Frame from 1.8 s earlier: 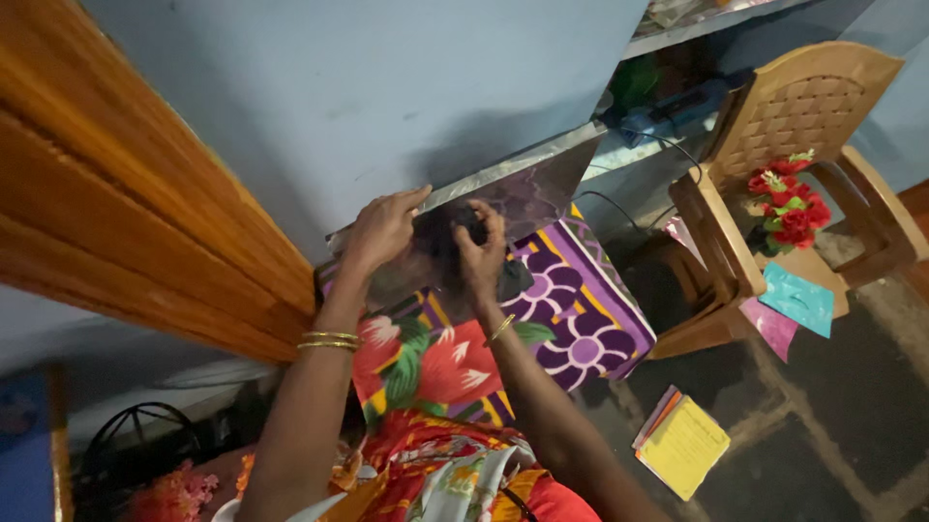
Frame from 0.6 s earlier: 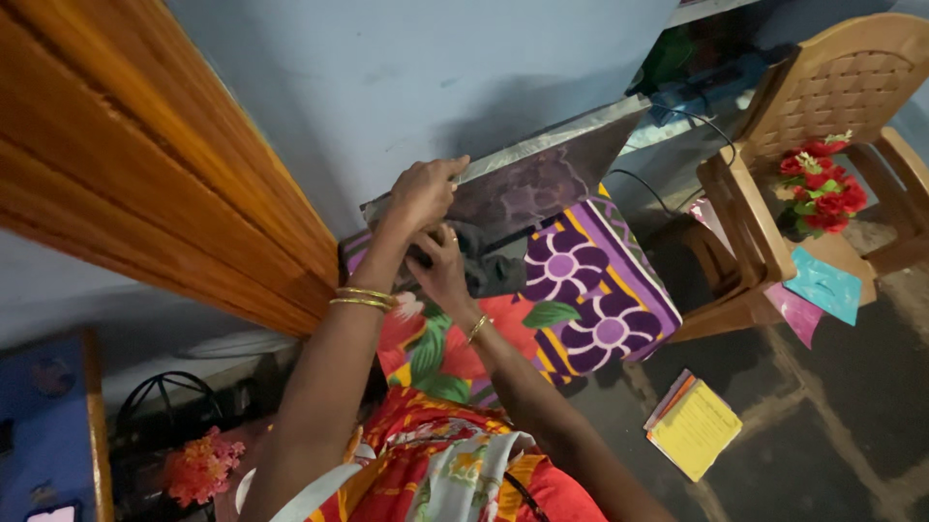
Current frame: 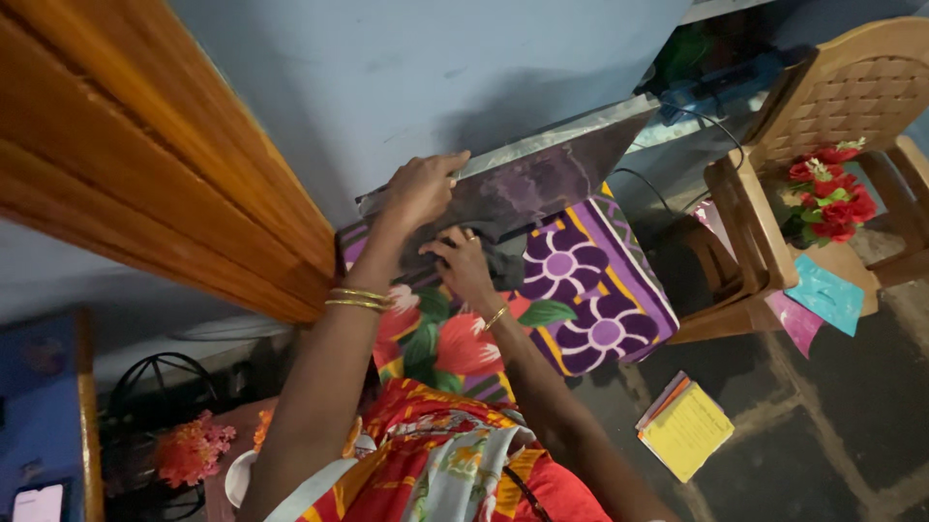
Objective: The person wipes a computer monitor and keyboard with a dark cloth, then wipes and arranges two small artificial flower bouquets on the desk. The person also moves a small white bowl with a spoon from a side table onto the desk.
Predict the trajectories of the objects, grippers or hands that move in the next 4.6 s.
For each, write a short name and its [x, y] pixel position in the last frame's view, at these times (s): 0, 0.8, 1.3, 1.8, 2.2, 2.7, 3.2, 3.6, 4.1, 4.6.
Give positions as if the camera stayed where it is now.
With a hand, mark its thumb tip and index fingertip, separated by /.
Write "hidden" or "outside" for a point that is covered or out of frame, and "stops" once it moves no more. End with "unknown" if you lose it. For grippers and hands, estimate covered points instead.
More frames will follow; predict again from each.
dark cloth: [476, 258] [469, 237] [473, 256] [472, 255] [475, 250] [481, 232] [500, 237] [515, 217] [512, 223] [520, 214]
left hand: [449, 183]/[465, 156] [445, 184]/[460, 155] [442, 182]/[457, 155] [439, 182]/[456, 154] [441, 182]/[453, 153] [441, 182]/[454, 153] [434, 183]/[447, 153] stops
right hand: [438, 264]/[422, 250] [473, 218]/[492, 203] [438, 248]/[438, 224] [422, 236]/[434, 211] [449, 252]/[437, 233] [489, 209]/[508, 192] [527, 209]/[547, 206] [544, 186]/[568, 180] [551, 187]/[565, 186] [549, 185]/[581, 167]

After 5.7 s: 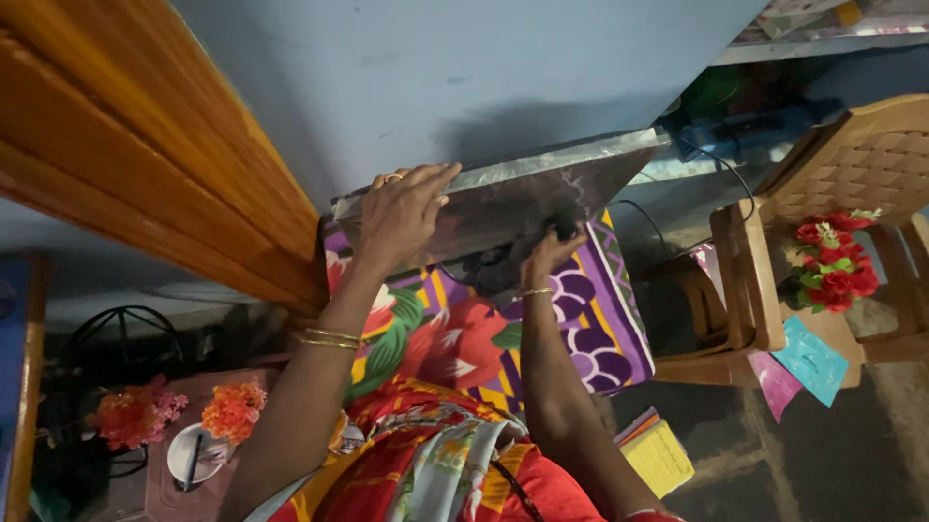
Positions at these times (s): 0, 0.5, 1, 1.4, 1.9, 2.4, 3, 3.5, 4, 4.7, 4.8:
dark cloth: [514, 255] [492, 253] [481, 280] [451, 291] [391, 320] [536, 315] [613, 335] [498, 292] [501, 309] stops
left hand: [444, 199]/[457, 166] [441, 201]/[453, 168] [438, 205]/[448, 171] [434, 203]/[446, 172] [431, 205]/[446, 175] [443, 197]/[451, 160] [391, 299]/[393, 295] [394, 370]/[392, 330] [406, 357]/[402, 317] [399, 361]/[408, 320] [400, 362]/[406, 318]
right hand: [554, 223]/[578, 217] [503, 240]/[520, 234] [453, 260]/[469, 245] [390, 274]/[405, 258] [389, 287]/[381, 275] [572, 305]/[559, 289] [677, 308]/[652, 286] [516, 278]/[536, 264] [445, 292]/[464, 266] [469, 295]/[452, 274] [478, 287]/[462, 265]

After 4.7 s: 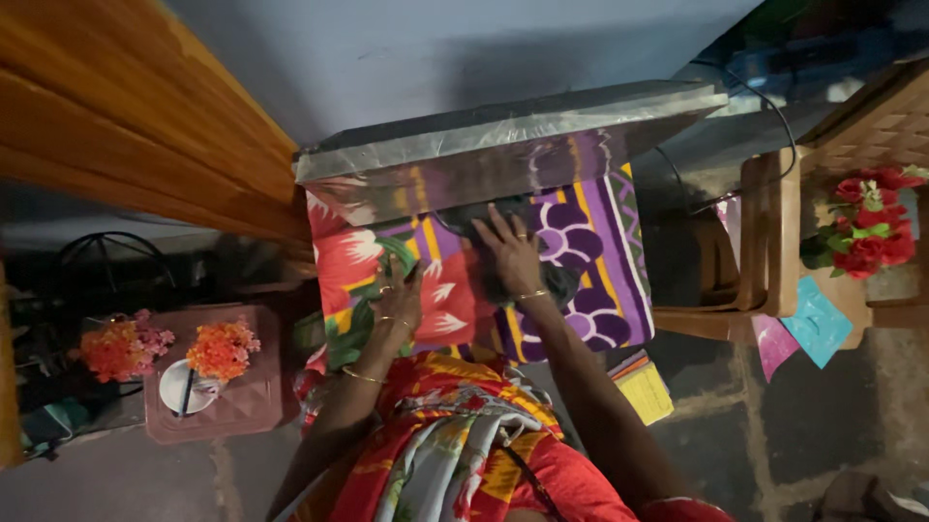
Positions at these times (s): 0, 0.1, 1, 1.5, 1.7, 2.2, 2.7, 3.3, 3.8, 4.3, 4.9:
dark cloth: [517, 258] [520, 257] [510, 262] [513, 259] [522, 257] [529, 253] [515, 270] [527, 277] [522, 332] [487, 426] [694, 436]
left hand: [411, 305]/[422, 263] [412, 306]/[420, 261] [441, 289]/[421, 261] [409, 308]/[421, 259] [410, 308]/[420, 258] [408, 313]/[420, 257] [431, 297]/[422, 260] [414, 311]/[421, 258] [410, 335]/[405, 300] [412, 364]/[405, 319] [615, 438]/[605, 405]
right hand: [492, 245]/[476, 220] [502, 236]/[486, 210] [430, 230]/[431, 212] [480, 244]/[461, 221] [510, 226]/[504, 197] [489, 239]/[505, 211] [439, 232]/[428, 209] [533, 244]/[518, 228] [513, 306]/[508, 290] [510, 365]/[510, 337] [665, 357]/[649, 343]

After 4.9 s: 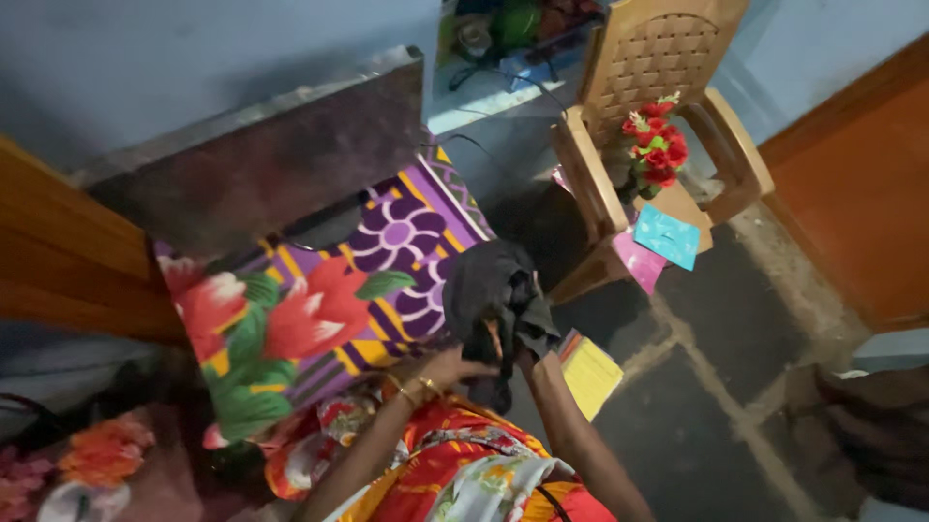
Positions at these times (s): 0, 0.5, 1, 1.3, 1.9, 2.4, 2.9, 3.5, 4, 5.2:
dark cloth: [496, 312] [551, 261] [493, 264] [491, 264] [445, 293] stops
black computer keyboard: hidden hidden hidden hidden hidden outside outside outside outside [411, 270]
left hand: [492, 374]/[485, 355] [492, 279]/[488, 261] [480, 260]/[462, 259] [473, 275]/[448, 243] [544, 164]/[520, 150] outside outside outside [532, 65]/[515, 40] [367, 348]/[357, 356]
right hand: [514, 291]/[504, 289] [585, 261]/[581, 246] [513, 263]/[503, 244] [527, 245]/[518, 242] [686, 5]/[658, 5] outside outside outside outside [437, 263]/[431, 265]

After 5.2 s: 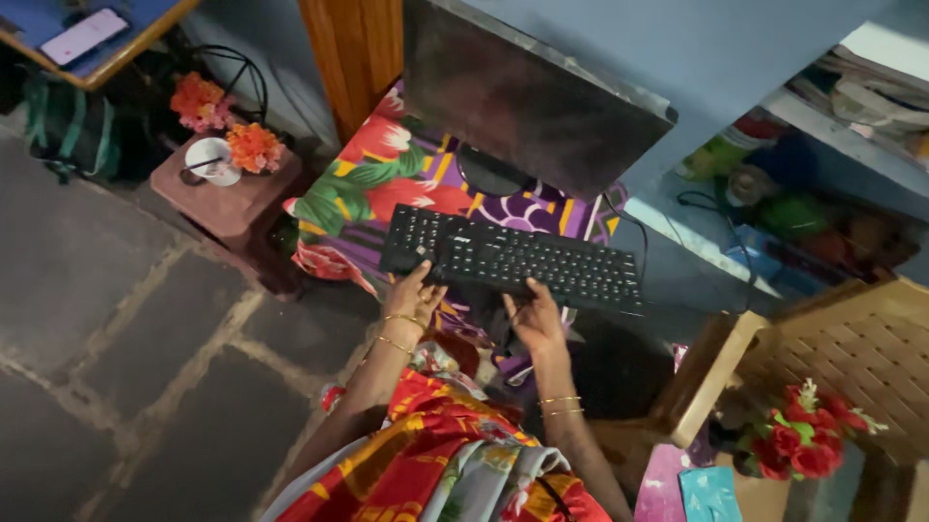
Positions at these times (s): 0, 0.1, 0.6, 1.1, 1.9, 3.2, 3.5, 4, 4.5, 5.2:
dark cloth: [496, 322] [496, 322] [496, 322] [496, 322] [522, 299] [524, 307] stops
black computer keyboard: [511, 261] [504, 259] [473, 233] [467, 207] [471, 215] [471, 216] [475, 220] [466, 220] [469, 222] [467, 213]
left hand: [426, 268]/[415, 265] [422, 268]/[416, 265] [401, 240]/[394, 229] [398, 205]/[391, 195] [402, 199]/[407, 197] [390, 192]/[383, 176] [394, 194]/[391, 178] [387, 198]/[385, 173] [387, 202]/[384, 179] [388, 194]/[386, 171]
right hand: [531, 281]/[525, 277] [522, 280]/[516, 278] [493, 251]/[490, 251] [481, 241]/[472, 240] [478, 311]/[514, 279] [531, 279]/[556, 275] [543, 278]/[554, 279] [532, 280]/[545, 283] [542, 284]/[543, 287] [551, 274]/[551, 272]

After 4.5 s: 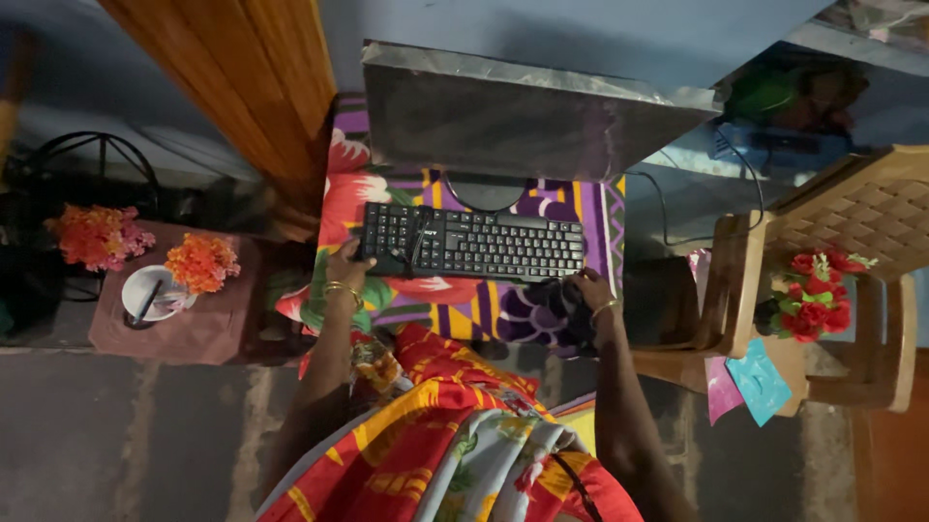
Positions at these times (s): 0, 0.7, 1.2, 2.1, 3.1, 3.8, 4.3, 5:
dark cloth: [568, 310] [567, 303] [568, 304] [493, 248] [548, 241] [531, 268] [472, 273] [471, 248]
left hand: [376, 259]/[358, 234] [373, 250]/[356, 224] [378, 248]/[361, 231] [425, 281]/[412, 235] [402, 271]/[410, 231] [399, 272]/[409, 231] [404, 269]/[393, 221] [386, 265]/[376, 228]
right hand: [569, 273]/[567, 270] [574, 260]/[569, 254] [577, 266]/[580, 263] [503, 222]/[505, 210] [534, 244]/[537, 215] [505, 277]/[531, 248] [449, 296]/[439, 263] [435, 267]/[432, 235]

